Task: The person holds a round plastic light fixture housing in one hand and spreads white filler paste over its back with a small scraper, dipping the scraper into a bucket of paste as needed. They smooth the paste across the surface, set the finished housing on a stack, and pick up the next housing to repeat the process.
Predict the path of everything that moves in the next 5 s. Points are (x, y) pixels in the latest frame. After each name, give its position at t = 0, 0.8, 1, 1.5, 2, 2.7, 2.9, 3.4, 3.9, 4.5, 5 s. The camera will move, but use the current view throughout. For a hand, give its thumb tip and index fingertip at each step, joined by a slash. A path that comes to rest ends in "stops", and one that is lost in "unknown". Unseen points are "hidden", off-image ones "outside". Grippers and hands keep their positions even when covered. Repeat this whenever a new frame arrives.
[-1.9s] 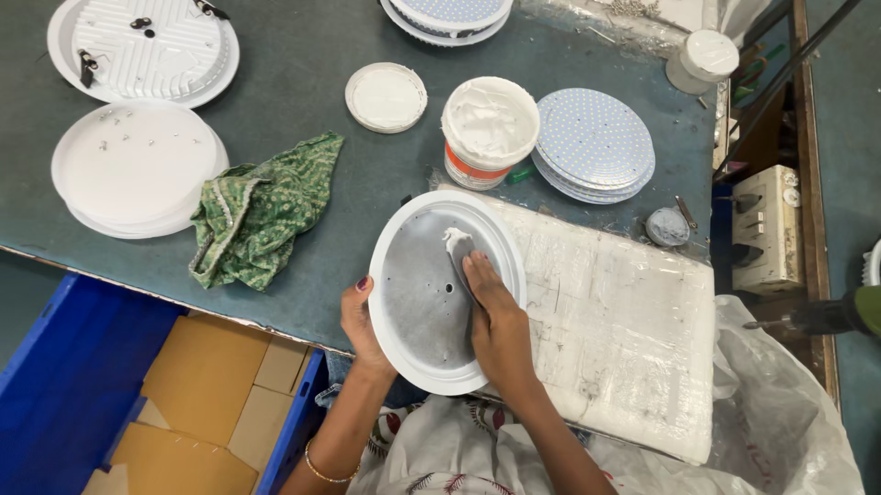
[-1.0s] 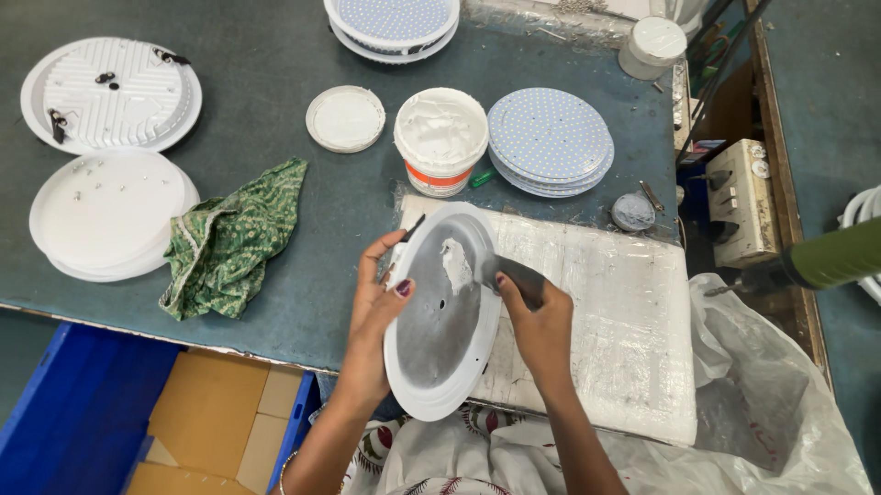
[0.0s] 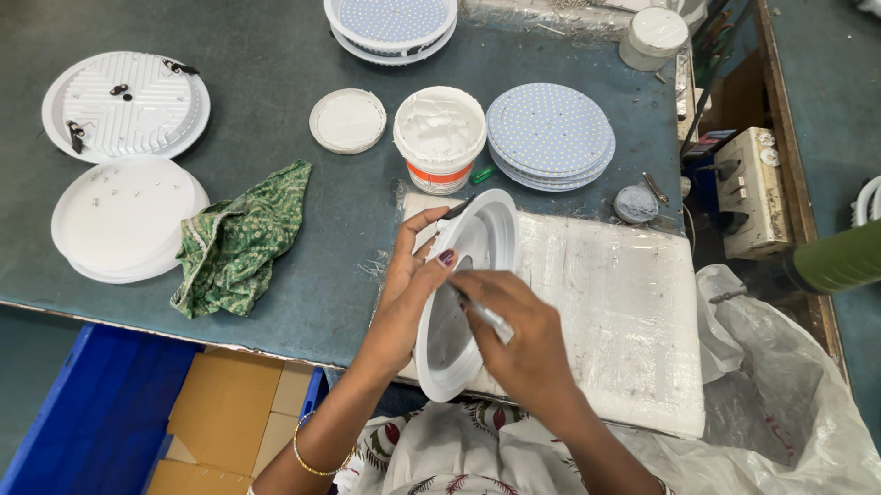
round white light fixture housing: (461, 292) (454, 290) (458, 293) (467, 299) (457, 296) (449, 300) (448, 302) (450, 311) (450, 306) (453, 296) (454, 296)
small flat metal scraper: (480, 311) (509, 291) (504, 305) (477, 374) (499, 303) (475, 273) (487, 316) (491, 249) (504, 270) (447, 324) (484, 284)
left hand: (447, 258)/(443, 211) (421, 245)/(424, 211) (427, 258)/(427, 215) (451, 282)/(439, 223) (425, 272)/(422, 216) (410, 280)/(406, 224) (406, 284)/(401, 228) (418, 295)/(405, 236) (413, 285)/(406, 231) (416, 267)/(419, 223) (418, 260)/(420, 220)
right hand: (469, 309)/(454, 274) (520, 304)/(504, 276) (504, 312)/(490, 283) (469, 396)/(463, 373) (495, 308)/(483, 284) (478, 289)/(476, 254) (484, 320)/(479, 290) (477, 252)/(480, 269) (484, 268)/(483, 256) (449, 336)/(425, 288) (486, 291)/(466, 257)

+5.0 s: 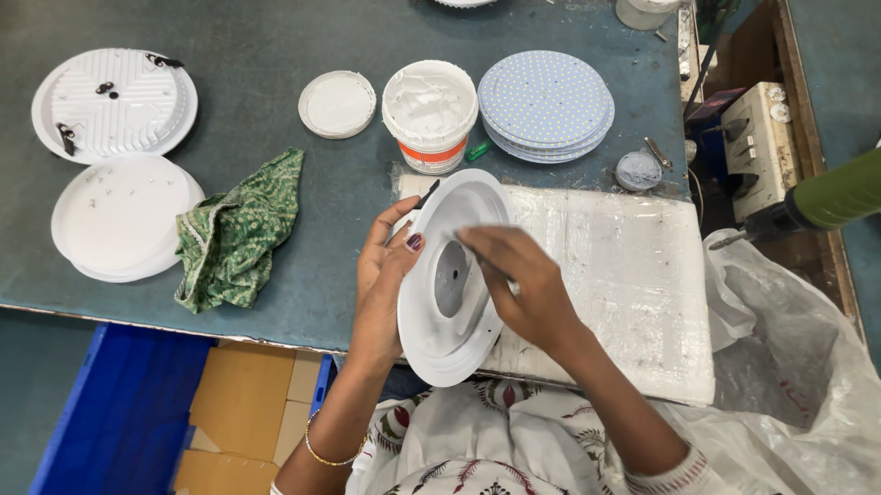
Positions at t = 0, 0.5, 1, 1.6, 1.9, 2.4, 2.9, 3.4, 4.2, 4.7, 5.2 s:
small flat metal scraper: (485, 263) (489, 360) (479, 359) (487, 321) (519, 298) (490, 337) (506, 296) (517, 289) (505, 308) (495, 354) (462, 296)
left hand: (415, 242)/(416, 202) (419, 248)/(416, 206) (426, 253)/(417, 208) (422, 254)/(413, 208) (420, 256)/(412, 210) (422, 271)/(412, 216) (409, 267)/(401, 217) (435, 285)/(412, 228) (420, 272)/(406, 218) (430, 272)/(414, 215) (429, 266)/(415, 212)
right hand: (487, 270)/(464, 237) (488, 352)/(458, 320) (477, 355)/(453, 320) (488, 329)/(471, 301) (508, 298)/(497, 276) (489, 342)/(483, 314) (507, 300)/(489, 271) (511, 291)/(506, 279) (502, 314)/(493, 286) (493, 361)/(484, 333) (471, 321)/(450, 280)

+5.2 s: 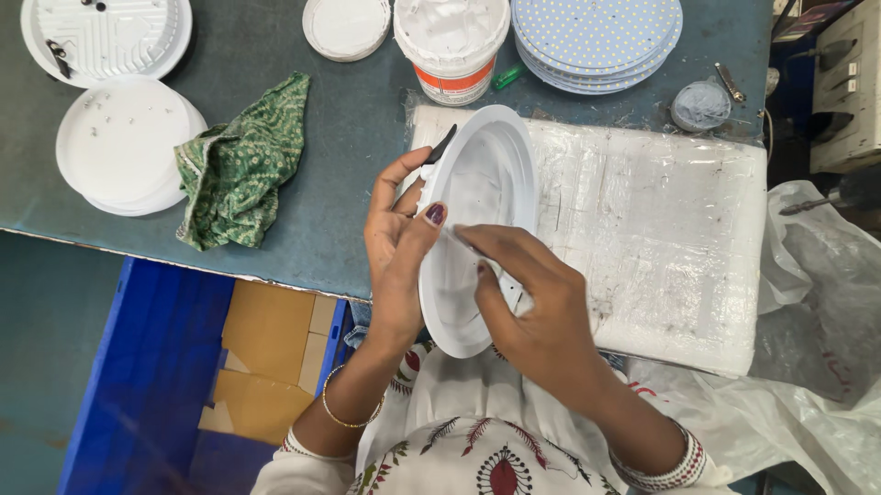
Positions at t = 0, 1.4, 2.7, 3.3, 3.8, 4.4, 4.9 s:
round white light fixture housing: (476, 227) (474, 234) (473, 232) (472, 235) (471, 235) (475, 233) (549, 242)
small flat metal scraper: (475, 249) (530, 182) (524, 240) (521, 272) (473, 313) (502, 309) (648, 228)
left hand: (439, 214)/(427, 151) (423, 216)/(413, 158) (427, 205)/(423, 152) (426, 214)/(423, 159) (425, 216)/(422, 158) (410, 227)/(418, 162) (498, 184)/(513, 162)
right hand: (483, 276)/(463, 232) (516, 179)/(517, 170) (524, 244)/(506, 209) (519, 278)/(502, 243) (479, 320)/(457, 272) (520, 330)/(489, 287) (663, 246)/(659, 219)

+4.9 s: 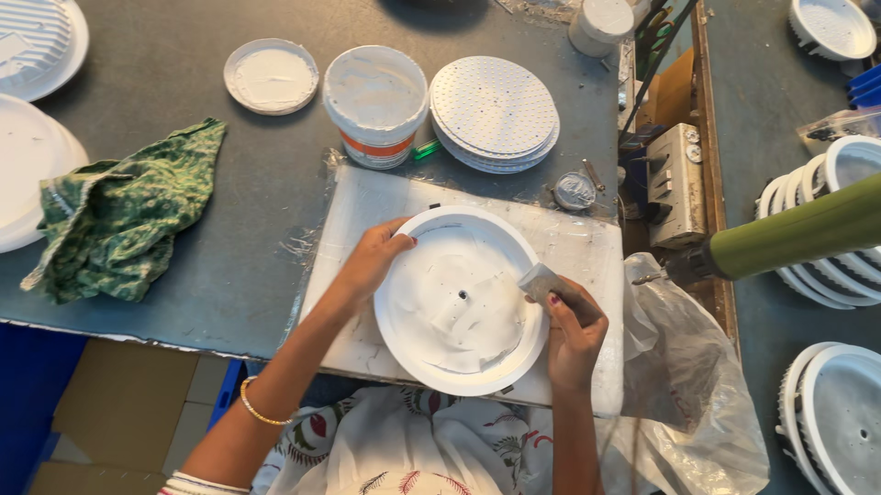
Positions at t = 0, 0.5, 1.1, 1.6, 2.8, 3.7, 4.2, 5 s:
small flat metal scraper: (544, 286) (540, 292) (550, 291) (588, 246) (516, 212) (410, 102) (425, 82) (413, 127)
round LED board with metal back: (493, 106) (493, 106) (525, 126) (452, 271) (400, 297) (310, 267) (287, 244) (374, 222)
left hand: (415, 241)/(428, 222) (505, 187)/(501, 123) (506, 149)/(505, 132) (376, 224)/(399, 241) (290, 292)/(405, 269) (201, 293)/(278, 244) (172, 275)/(254, 220) (272, 230)/(350, 192)
right hand: (556, 303)/(552, 279) (552, 306)/(545, 286) (552, 300)/(548, 277) (609, 255)/(594, 234) (541, 216)/(523, 203) (414, 106)/(406, 104) (430, 77)/(418, 64) (437, 127)/(417, 111)

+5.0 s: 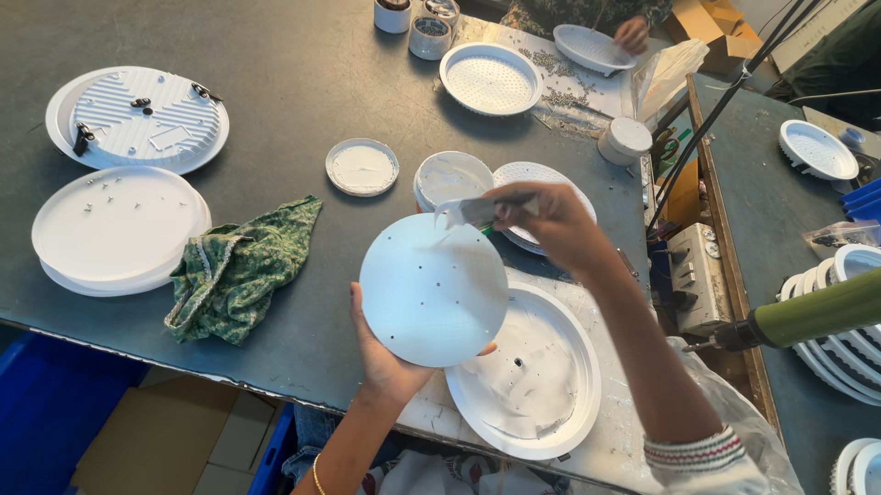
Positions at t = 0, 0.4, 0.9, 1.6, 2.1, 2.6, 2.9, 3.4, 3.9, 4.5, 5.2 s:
small flat metal scraper: (478, 212) (459, 260) (539, 270) (527, 299) (480, 371) (507, 270) (501, 298) (522, 332) (515, 361) (522, 392) (503, 377)
round LED board with metal back: (434, 289) (445, 297) (464, 302) (479, 307) (474, 304) (476, 316) (465, 319) (470, 311) (494, 304) (499, 294) (473, 292)
left hand: (352, 290)/(414, 261) (367, 300)/(428, 278) (410, 322)/(462, 311) (456, 331)/(481, 293) (438, 309)/(467, 302) (419, 293)/(473, 293) (407, 296)/(464, 290) (411, 300)/(466, 292) (473, 341)/(492, 294) (490, 356)/(493, 276) (443, 339)/(463, 296)
right hand: (498, 213)/(481, 199) (483, 315)/(460, 259) (541, 280)/(533, 262) (512, 305)/(513, 275) (476, 375)/(466, 339) (534, 287)/(509, 267) (528, 319)/(503, 294) (538, 350)/(522, 320) (508, 364)/(501, 340) (515, 393)/(504, 378) (499, 374)/(492, 353)

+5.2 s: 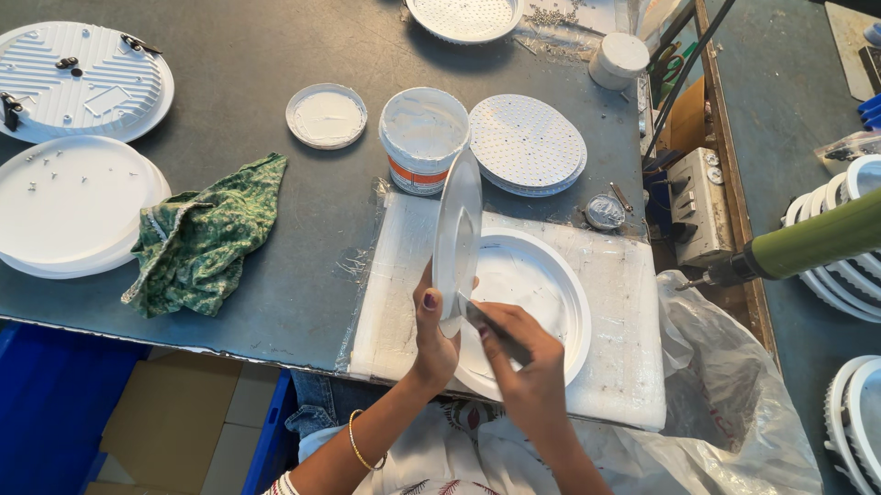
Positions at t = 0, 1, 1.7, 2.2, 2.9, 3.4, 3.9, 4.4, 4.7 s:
small flat metal scraper: (490, 327) (503, 232) (504, 256) (456, 338) (478, 347) (502, 290) (445, 310) (500, 311) (450, 325)
round LED board with metal back: (457, 243) (459, 248) (451, 254) (447, 259) (451, 266) (447, 270) (459, 262) (450, 279) (446, 279)
left hand: (426, 294)/(449, 249) (431, 317)/(451, 235) (407, 294)/(450, 266) (398, 296)/(438, 271) (401, 297)/(440, 266) (382, 283)/(431, 256) (392, 258)/(459, 252) (372, 254)/(444, 234) (373, 257)/(439, 237)
right hand: (485, 325)/(478, 304) (499, 247)/(497, 225) (499, 257)/(492, 230) (468, 339)/(457, 305) (479, 350)/(465, 320) (509, 302)/(491, 268) (462, 325)/(424, 289) (523, 321)/(489, 304) (469, 338)/(449, 313)

